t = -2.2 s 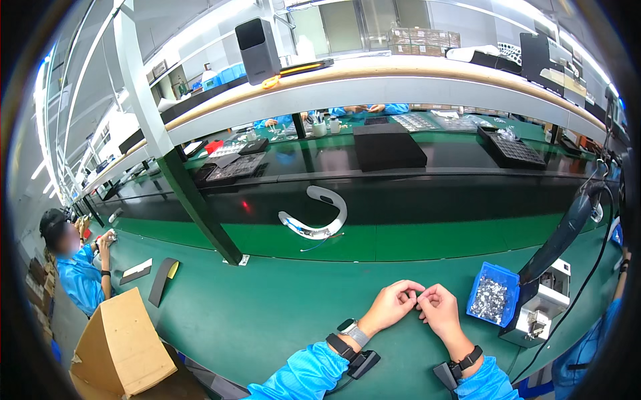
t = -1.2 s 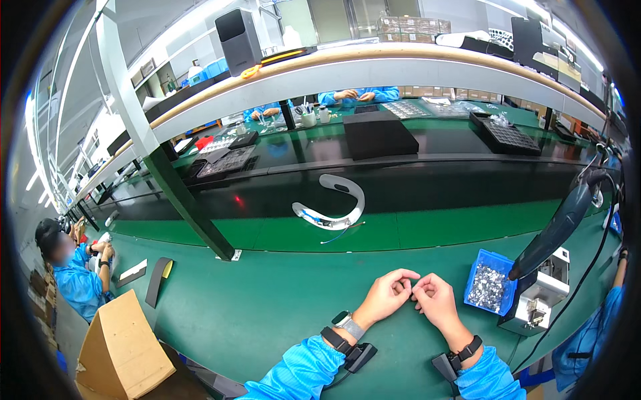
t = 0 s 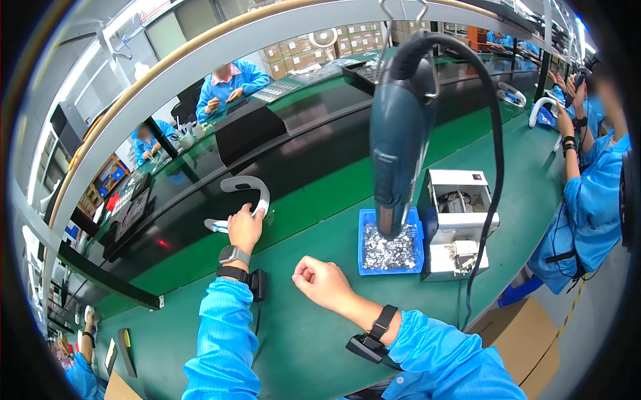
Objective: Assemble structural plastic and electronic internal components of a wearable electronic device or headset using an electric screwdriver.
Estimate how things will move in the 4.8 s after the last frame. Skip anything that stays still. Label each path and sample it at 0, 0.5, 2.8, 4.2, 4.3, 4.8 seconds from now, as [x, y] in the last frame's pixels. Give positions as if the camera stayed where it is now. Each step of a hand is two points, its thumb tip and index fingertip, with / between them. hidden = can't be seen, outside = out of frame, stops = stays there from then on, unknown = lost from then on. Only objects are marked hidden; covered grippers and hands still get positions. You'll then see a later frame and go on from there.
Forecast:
white curved headset band: [258, 203] [241, 200] [156, 314] [236, 296] [241, 294] [233, 293]
left hand: [262, 212]/[250, 205] [251, 208]/[248, 211] [297, 299]/[311, 277] [279, 299]/[299, 281] [280, 298]/[301, 282] [290, 299]/[306, 283]
right hand: [296, 277]/[301, 275] [297, 278]/[302, 277] [305, 296]/[307, 294] [303, 302]/[302, 303] stops

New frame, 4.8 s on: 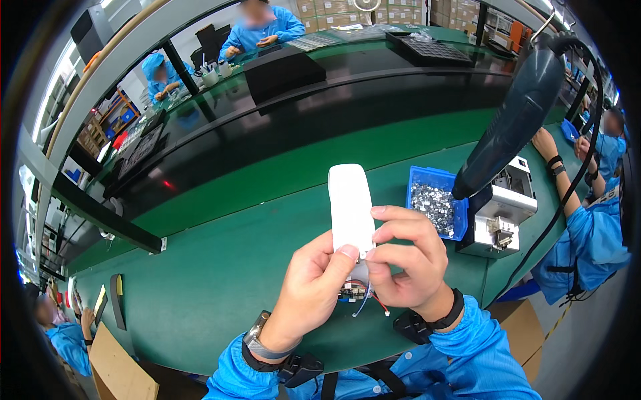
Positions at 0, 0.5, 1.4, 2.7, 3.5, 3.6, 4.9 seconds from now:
white curved headset band: [352, 222] [356, 228] [360, 225] [374, 221] [370, 222] [370, 222] [375, 219]
dark teal electric screwdriver: [513, 120] [513, 120] [513, 120] [582, 161] [559, 215] [559, 215] [569, 122]
left hand: [351, 248]/[366, 231] [358, 252]/[371, 236] [362, 249]/[377, 234] [375, 234]/[394, 232] [369, 241]/[387, 240] unknown
right hand: [368, 252]/[372, 252] [382, 262]/[377, 250] [384, 272]/[375, 259] [576, 127]/[565, 107] [548, 198]/[557, 185] [547, 198]/[556, 184] unknown

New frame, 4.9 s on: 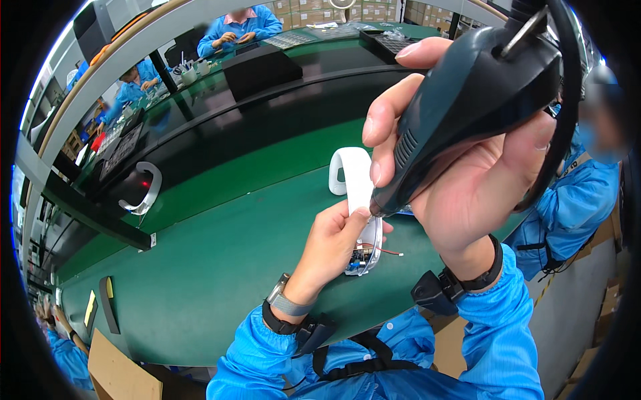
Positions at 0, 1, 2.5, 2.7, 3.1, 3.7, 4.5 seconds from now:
dark teal electric screwdriver: [461, 110] [477, 120] [509, 189] [526, 176] [508, 148] [465, 146] [469, 138]
left hand: [364, 207]/[378, 210] [358, 210]/[374, 211] [389, 237]/[384, 216] [396, 241]/[389, 217] [396, 240]/[390, 221] [398, 242]/[390, 218] [379, 244]/[370, 218]
right hand: [561, 112]/[378, 66] [562, 141]/[410, 77] [543, 193]/[504, 163] [573, 178]/[526, 141] [589, 163]/[514, 89] [564, 157]/[459, 96] [545, 135]/[444, 76]

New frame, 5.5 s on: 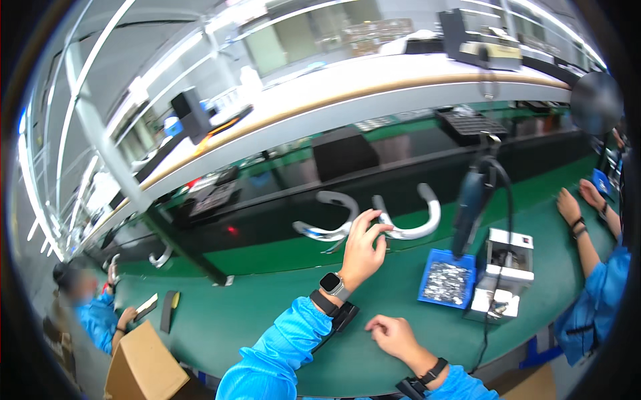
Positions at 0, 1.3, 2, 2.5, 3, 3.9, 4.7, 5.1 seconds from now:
white curved headset band: [419, 229] [414, 215] stops
left hand: [380, 237]/[388, 228] [188, 98]/[172, 87] [361, 286]/[370, 285] [355, 284]/[365, 286] stops
right hand: [373, 326]/[367, 326] [357, 312]/[348, 316] [364, 304]/[357, 307] [358, 303]/[353, 298] stops

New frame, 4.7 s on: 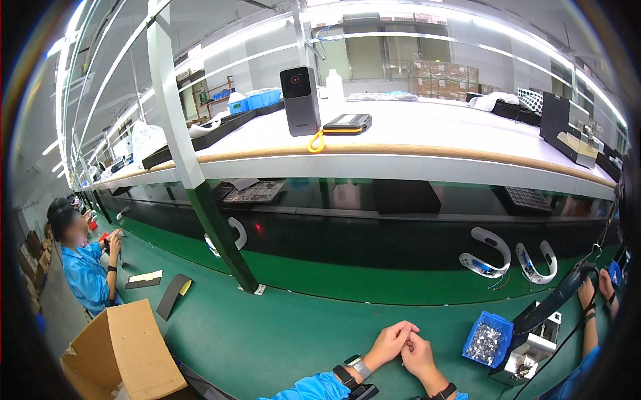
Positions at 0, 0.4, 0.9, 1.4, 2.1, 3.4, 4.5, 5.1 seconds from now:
white curved headset band: [236, 240] [236, 240] [236, 240] [236, 240] [265, 246] [434, 329] stops
left hand: [410, 327]/[415, 331] [408, 329]/[415, 332] [402, 325]/[409, 331] [398, 326]/[404, 333] [263, 256]/[260, 250] [433, 335]/[448, 333] [435, 346]/[449, 346] [419, 343]/[435, 339]
right hand: [404, 343]/[400, 340] [402, 345]/[401, 338] [395, 345]/[396, 339] [391, 341]/[390, 339] [400, 337]/[397, 342] [470, 350]/[473, 345] [473, 351]/[472, 349] [438, 357]/[443, 352]

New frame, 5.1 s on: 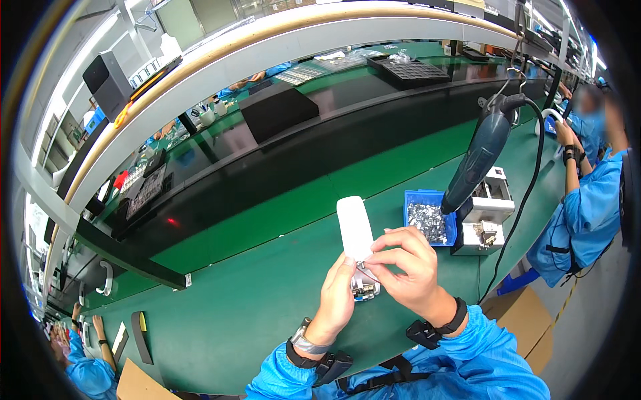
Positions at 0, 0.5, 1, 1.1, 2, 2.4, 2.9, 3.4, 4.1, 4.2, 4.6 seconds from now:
white curved headset band: [357, 238] [365, 236] [379, 235] [387, 237] [413, 220] [409, 220] [408, 237] [365, 264] [357, 268] [360, 267] [354, 257]
dark teal electric screwdriver: [480, 155] [480, 155] [483, 145] [478, 141] [530, 207] [528, 216] [518, 204] [460, 171] [445, 186] [448, 184] [429, 175]
left hand: [345, 257]/[363, 243] [361, 260]/[372, 244] [358, 256]/[376, 252] [351, 256]/[369, 254] [358, 248]/[376, 244] [357, 248]/[375, 244] [377, 247]/[394, 240] [376, 244]/[395, 246] [374, 246]/[390, 248] [374, 246]/[390, 247] [374, 243]/[390, 242]
right hand: [373, 264]/[373, 258] [378, 266]/[379, 257] [512, 153]/[501, 119] [503, 129]/[467, 105] [516, 198]/[521, 184] [513, 209]/[521, 196] [541, 196]/[512, 160] [564, 180]/[391, 137] [543, 190]/[374, 189] [540, 185]/[374, 186] [525, 177]/[360, 185]

